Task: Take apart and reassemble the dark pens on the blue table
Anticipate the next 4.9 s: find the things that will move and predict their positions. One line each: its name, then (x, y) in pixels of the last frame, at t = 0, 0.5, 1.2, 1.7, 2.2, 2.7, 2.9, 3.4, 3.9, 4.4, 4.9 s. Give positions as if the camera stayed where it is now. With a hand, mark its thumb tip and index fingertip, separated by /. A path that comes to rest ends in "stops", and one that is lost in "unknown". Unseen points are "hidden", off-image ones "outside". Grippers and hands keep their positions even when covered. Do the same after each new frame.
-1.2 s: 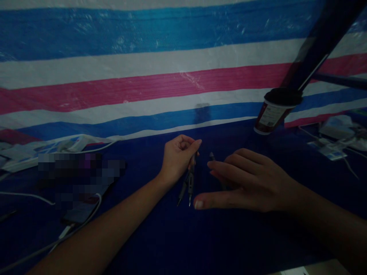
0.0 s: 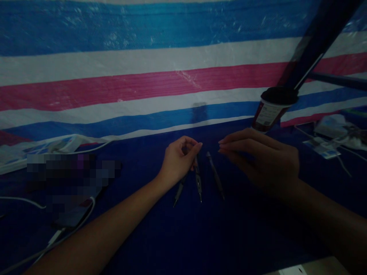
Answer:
dark retractable pen: (198, 177) (203, 174) (204, 179) (208, 178) stops
dark retractable pen: (180, 189) (180, 189) (180, 189) (181, 186) (220, 147) (229, 158) (227, 160) (227, 161) (213, 147) (214, 145) (223, 140)
left hand: (202, 144)/(199, 147) (209, 150)/(197, 142) (209, 151)/(202, 145) (195, 162)/(190, 156) (214, 142)/(204, 142) (220, 171)/(223, 164) (221, 166)/(212, 167) (219, 159)/(213, 181) (204, 151)/(201, 164) (204, 150)/(202, 161) (207, 155)/(204, 157)
right hand: (224, 153)/(221, 153) (222, 151)/(219, 153) (211, 161)/(215, 163) (210, 159)/(213, 163) (219, 137)/(213, 149) (217, 144)/(214, 155) (215, 144)/(215, 145) (226, 142)/(217, 134) (219, 143)/(220, 129) (220, 142)/(224, 127) (239, 120)/(251, 111)

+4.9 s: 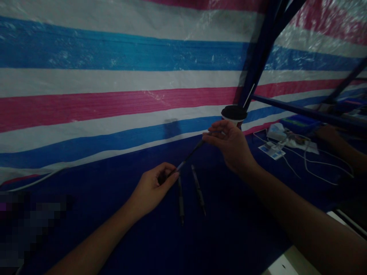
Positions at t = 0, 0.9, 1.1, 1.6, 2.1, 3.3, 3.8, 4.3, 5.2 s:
dark retractable pen: (186, 160) (182, 166) (181, 166) (181, 171) (183, 168) (165, 184) (160, 193) (158, 205) (166, 201)
left hand: (179, 173)/(178, 175) (178, 174)/(175, 172) (178, 174)/(176, 172) (180, 176)/(178, 175) (178, 173)/(177, 172) (165, 157)/(157, 150) (170, 164)/(166, 159) (170, 168)/(168, 166) (172, 172)/(172, 166)
right hand: (203, 136)/(213, 127) (191, 152)/(191, 138) (191, 155)/(188, 139) (192, 168)/(184, 148) (192, 168)/(185, 145) (188, 165)/(185, 158) (188, 165)/(187, 158) (192, 166)/(188, 160) (190, 190)/(187, 170)

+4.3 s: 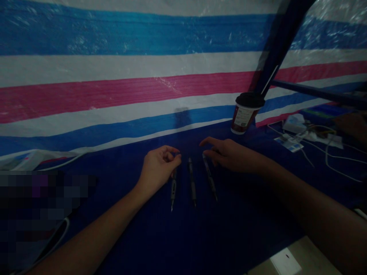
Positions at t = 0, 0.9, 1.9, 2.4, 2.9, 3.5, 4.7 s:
dark retractable pen: (174, 186) (180, 184) (187, 186) (182, 190) stops
dark retractable pen: (210, 178) (210, 178) (201, 169) (200, 159) (198, 162) (196, 154) (196, 154)
left hand: (182, 155)/(179, 153) (183, 159)/(182, 154) (188, 159)/(191, 151) (194, 164)/(192, 160) (196, 169)/(188, 170) (188, 159)/(191, 159) (186, 158)/(188, 163)
right hand: (203, 153)/(199, 148) (201, 177)/(198, 158) (207, 177)/(197, 159) (209, 161)/(204, 153) (204, 155)/(201, 148) (203, 146)/(200, 142) (204, 154)/(201, 140)

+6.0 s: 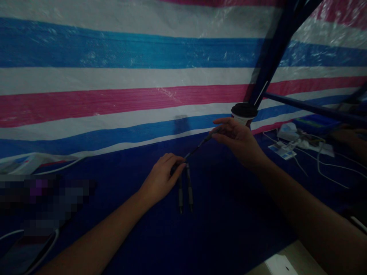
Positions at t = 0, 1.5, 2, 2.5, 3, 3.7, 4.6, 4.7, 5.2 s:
dark retractable pen: (198, 147) (196, 161) (195, 161) (199, 169) (203, 169) (205, 168) (221, 160) (221, 161) (218, 166)
left hand: (184, 164)/(186, 164) (187, 167)/(190, 165) (187, 167)/(189, 165) (192, 170)/(194, 166) (181, 160)/(183, 151) (183, 162)/(186, 159) (185, 164)/(188, 162) (186, 164)/(188, 163) (195, 170)/(191, 164)
right hand: (211, 137)/(212, 124) (202, 156)/(196, 139) (200, 156)/(196, 152) (199, 176)/(191, 156) (202, 172)/(188, 138) (201, 169)/(189, 140) (207, 143)/(206, 125) (207, 142)/(205, 126) (201, 148)/(201, 127)

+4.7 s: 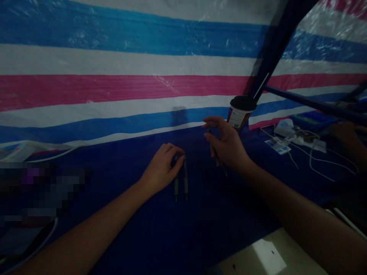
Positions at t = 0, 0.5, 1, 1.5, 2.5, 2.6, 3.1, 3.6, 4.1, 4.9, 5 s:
dark retractable pen: (186, 179) (186, 178) (177, 172) (183, 165) (191, 158) (192, 156) (187, 153) (187, 151) (188, 150) (189, 142) (190, 141)
dark retractable pen: (217, 152) (214, 157) (214, 159) (211, 162) (199, 172) stops
left hand: (182, 155)/(185, 155) (191, 161)/(187, 156) (179, 150)/(179, 141) (177, 148)/(175, 138) (192, 162)/(191, 156) (192, 162)/(189, 158) (180, 154)/(181, 160) (180, 153)/(181, 159) (185, 159)/(184, 157) (182, 156)/(182, 156) (182, 156)/(182, 156)
right hand: (204, 134)/(202, 118) (198, 140)/(198, 118) (196, 145)/(192, 128) (194, 149)/(194, 124) (197, 142)/(196, 144) (199, 142)/(197, 139) (195, 145)/(192, 135) (196, 151)/(195, 135) (199, 139)/(202, 135) (208, 127)/(208, 124) (211, 125)/(211, 120)

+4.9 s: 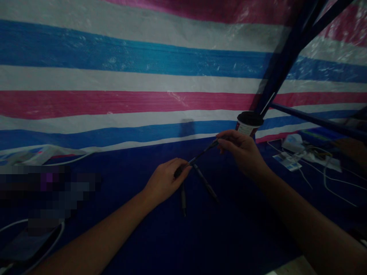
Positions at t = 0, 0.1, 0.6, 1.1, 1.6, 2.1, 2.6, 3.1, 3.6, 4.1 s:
dark retractable pen: (200, 155) (201, 154) (199, 161) (202, 164) (199, 166) (198, 172) (204, 175) (229, 151) (227, 158) (228, 162)
left hand: (190, 167)/(190, 167) (190, 167)/(190, 167) (192, 170)/(192, 169) (194, 171)/(193, 170) (194, 171)/(194, 168) (195, 174)/(193, 170) (193, 171)/(191, 149) (188, 168)/(192, 167) (201, 183)/(205, 173) (200, 180)/(204, 170)
right hand: (217, 140)/(217, 137) (220, 138)/(219, 133) (207, 155)/(210, 158) (206, 158)/(203, 141) (205, 164)/(199, 154) (206, 175)/(198, 165) (204, 181)/(192, 154) (222, 147)/(218, 125) (223, 146)/(218, 128) (218, 147)/(215, 133)

